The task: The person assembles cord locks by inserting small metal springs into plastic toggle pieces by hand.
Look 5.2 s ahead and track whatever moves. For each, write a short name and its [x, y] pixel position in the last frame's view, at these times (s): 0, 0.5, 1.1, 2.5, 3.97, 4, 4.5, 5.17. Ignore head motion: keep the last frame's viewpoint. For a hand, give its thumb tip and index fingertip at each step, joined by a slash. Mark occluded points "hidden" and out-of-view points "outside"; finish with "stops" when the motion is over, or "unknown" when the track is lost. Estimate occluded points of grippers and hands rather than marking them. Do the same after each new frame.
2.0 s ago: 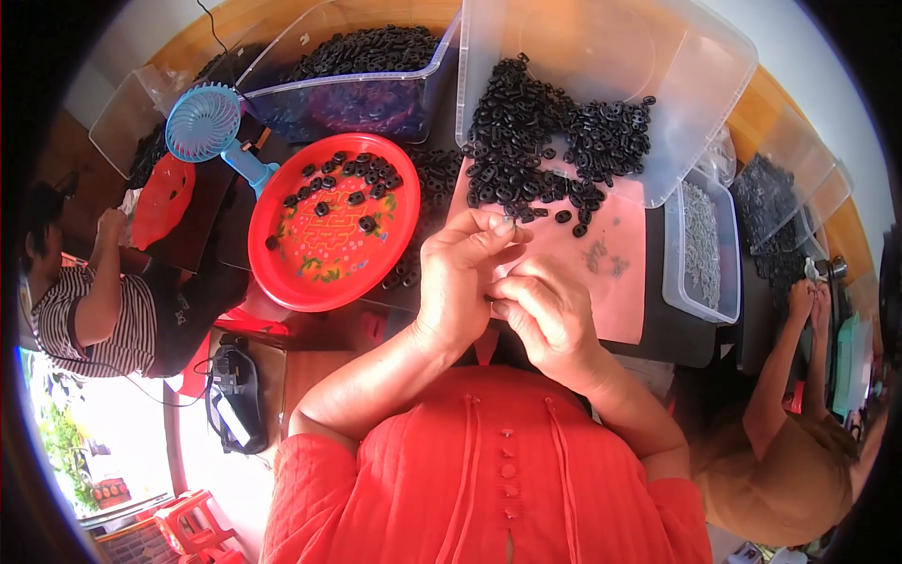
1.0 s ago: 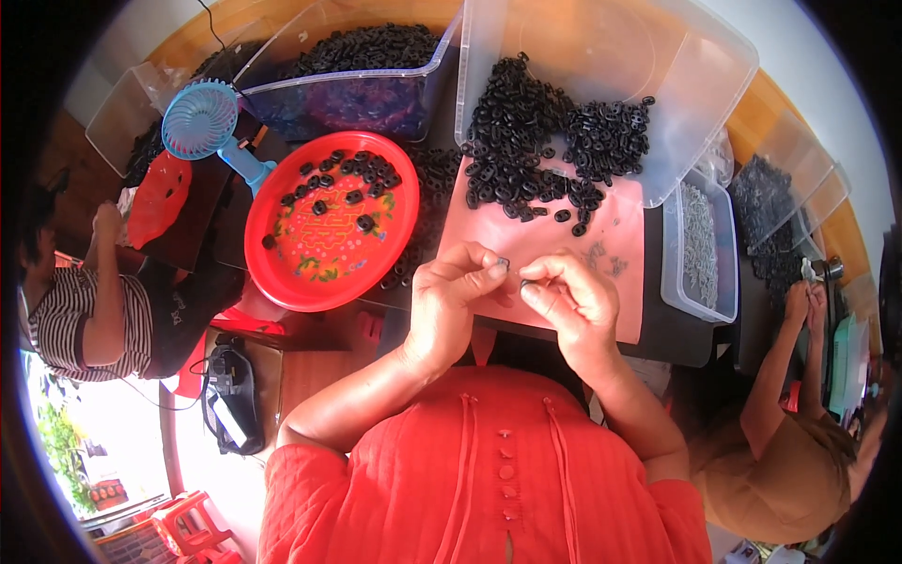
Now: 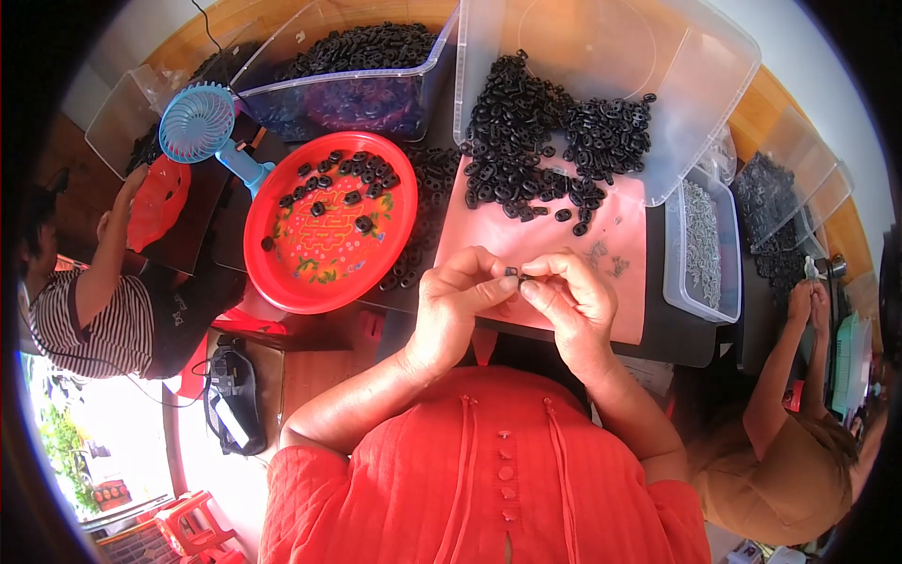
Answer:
left hand: [507, 278]/[505, 279] [509, 280]/[506, 281] [511, 277]/[506, 286] [519, 289]/[508, 291] [508, 283]/[511, 288] [508, 284]/[511, 289] [512, 288]/[512, 295] [510, 291]/[510, 298]

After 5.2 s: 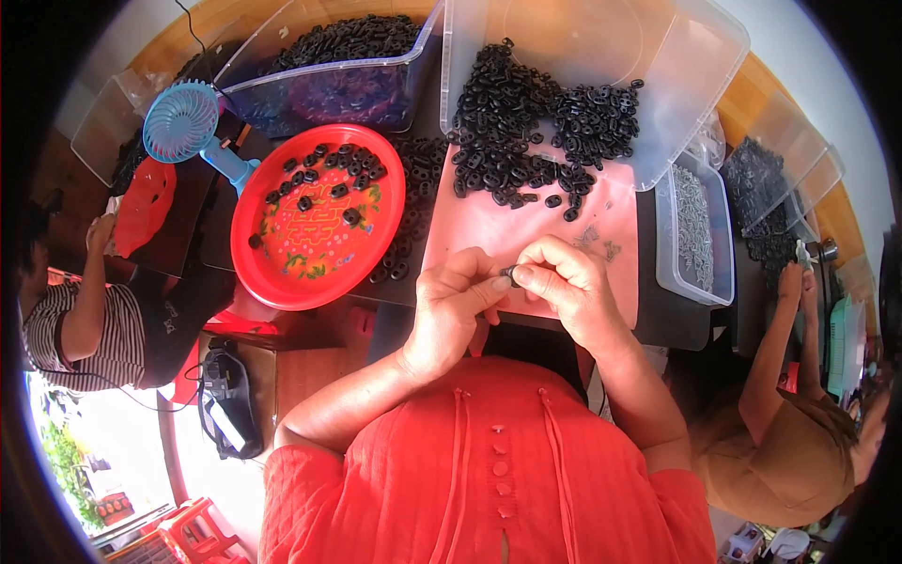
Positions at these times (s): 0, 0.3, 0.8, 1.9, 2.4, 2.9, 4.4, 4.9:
black plastic cord lock body: [513, 275] [514, 266] [503, 296] [504, 295] [510, 297] [509, 298] [520, 304] [518, 294]
left hand: [502, 278]/[502, 285] [505, 277]/[505, 276] [517, 321]/[514, 288] [511, 315]/[508, 284] [522, 322]/[518, 288] [520, 318]/[517, 288] [526, 327]/[529, 291] [528, 317]/[520, 287]
right hand: [518, 268]/[521, 273] [525, 259]/[526, 273] [515, 289]/[523, 304] [516, 295]/[524, 295] [521, 291]/[531, 304] [521, 293]/[526, 301] [532, 286]/[531, 304] [531, 278]/[524, 299]

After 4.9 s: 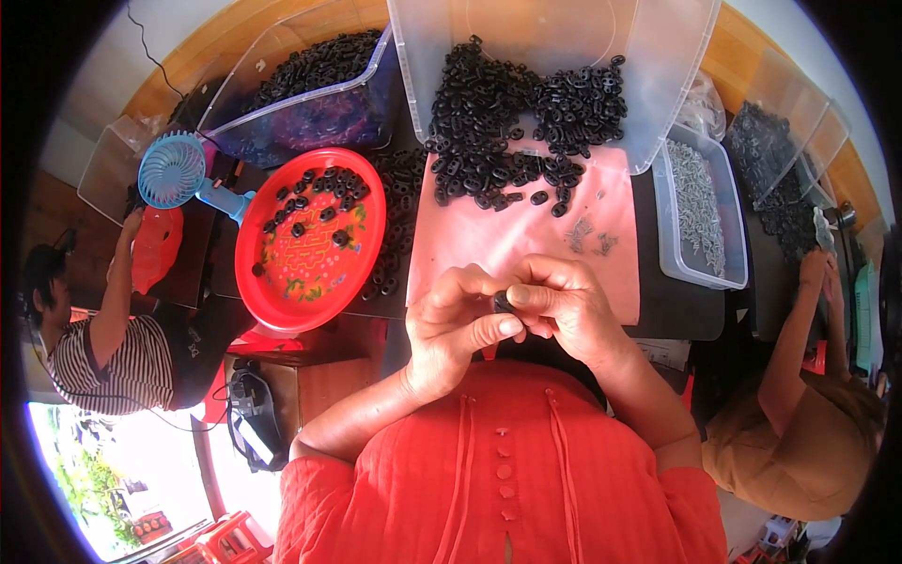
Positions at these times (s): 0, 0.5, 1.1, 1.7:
black plastic cord lock body: [503, 300] [503, 300] [510, 304] [518, 311]
left hand: [515, 323]/[503, 294] [512, 319]/[504, 293] [518, 327]/[511, 302] [531, 331]/[517, 311]
right hand: [515, 283]/[512, 304] [513, 290]/[513, 307] [520, 288]/[520, 307] [532, 294]/[535, 311]

